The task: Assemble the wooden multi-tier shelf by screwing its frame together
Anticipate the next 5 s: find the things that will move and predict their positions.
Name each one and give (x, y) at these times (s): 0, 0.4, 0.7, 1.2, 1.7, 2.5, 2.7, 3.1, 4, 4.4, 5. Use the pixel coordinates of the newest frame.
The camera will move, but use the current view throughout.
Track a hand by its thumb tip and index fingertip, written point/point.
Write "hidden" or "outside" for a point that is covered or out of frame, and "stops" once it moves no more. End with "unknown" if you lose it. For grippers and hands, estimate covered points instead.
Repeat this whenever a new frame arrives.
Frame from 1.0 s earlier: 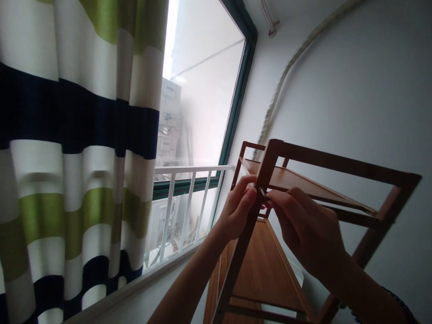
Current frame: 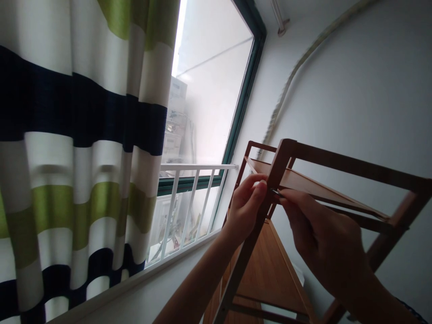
metal hex key: (276, 192) (273, 195) (278, 195) (277, 193) (273, 192) (263, 170) (266, 170) (297, 175) (268, 193) (271, 193) (241, 185)
left hand: (264, 183)/(271, 182) (261, 184)/(269, 181) (270, 188)/(271, 182) (271, 188)/(272, 182) (258, 185)/(267, 180) (264, 192)/(269, 180) (270, 195)/(273, 181) (278, 200)/(273, 183) (256, 187)/(268, 179) (252, 187)/(268, 180) unknown
right hand: (284, 206)/(278, 199) (279, 209)/(274, 204) (278, 210)/(286, 205) (277, 214)/(274, 210) (283, 200)/(277, 215) (264, 184)/(248, 167) (264, 183)/(256, 169) (276, 187)/(302, 178) (265, 210)/(275, 221) (277, 207)/(281, 221) (259, 192)/(250, 191)

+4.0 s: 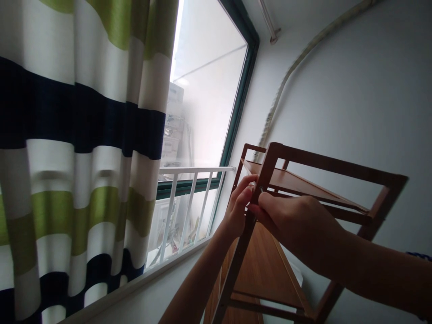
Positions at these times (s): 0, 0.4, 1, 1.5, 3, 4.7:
metal hex key: (261, 192) (263, 192) (236, 185) (271, 176) hidden hidden
right hand: (258, 207)/(266, 217) (269, 205)/(272, 217) (251, 191)/(243, 190) (264, 165)/(267, 169) (245, 183)/(235, 180) (258, 172)/(259, 166)

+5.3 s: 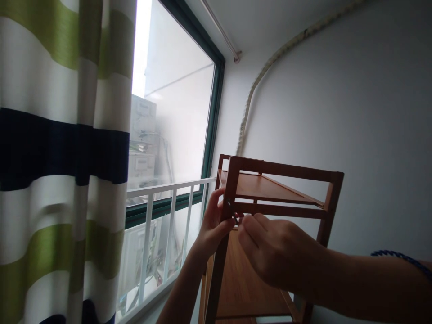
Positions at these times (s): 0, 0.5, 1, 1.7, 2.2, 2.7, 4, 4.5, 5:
metal hex key: (236, 213) hidden hidden (237, 205) (228, 208) hidden (234, 212) (227, 204) (219, 195)
right hand: (247, 237)/(242, 236) (219, 224)/(225, 228) (210, 187)/(204, 179) (251, 220)/(250, 224) (224, 237)/(225, 234) (214, 220)/(214, 224) (247, 234)/(243, 234) (221, 220)/(224, 230) (215, 188)/(224, 187)

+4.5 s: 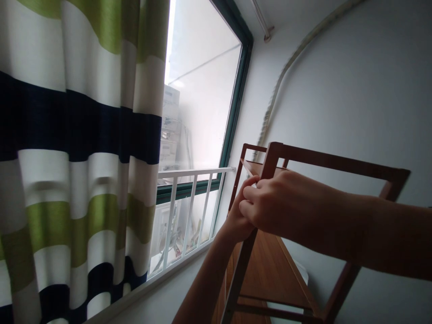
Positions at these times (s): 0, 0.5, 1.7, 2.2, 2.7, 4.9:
metal hex key: (264, 191) (258, 181) (267, 191) hidden hidden hidden
right hand: (256, 206)/(260, 216) (254, 172)/(264, 173) (265, 211)/(263, 211) (244, 200)/(252, 201) (252, 161)/(263, 165) (253, 236)/(246, 219)

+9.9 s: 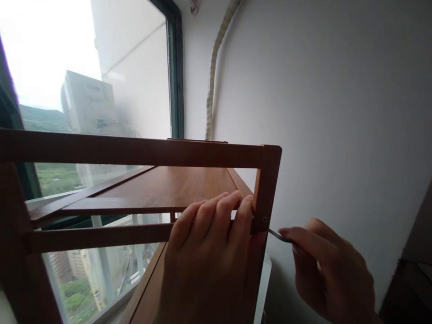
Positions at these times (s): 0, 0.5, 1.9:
metal hex key: (281, 237) (284, 226) (280, 232)
right hand: (294, 250)/(283, 238) (294, 239)/(286, 225) (290, 251)/(280, 239)

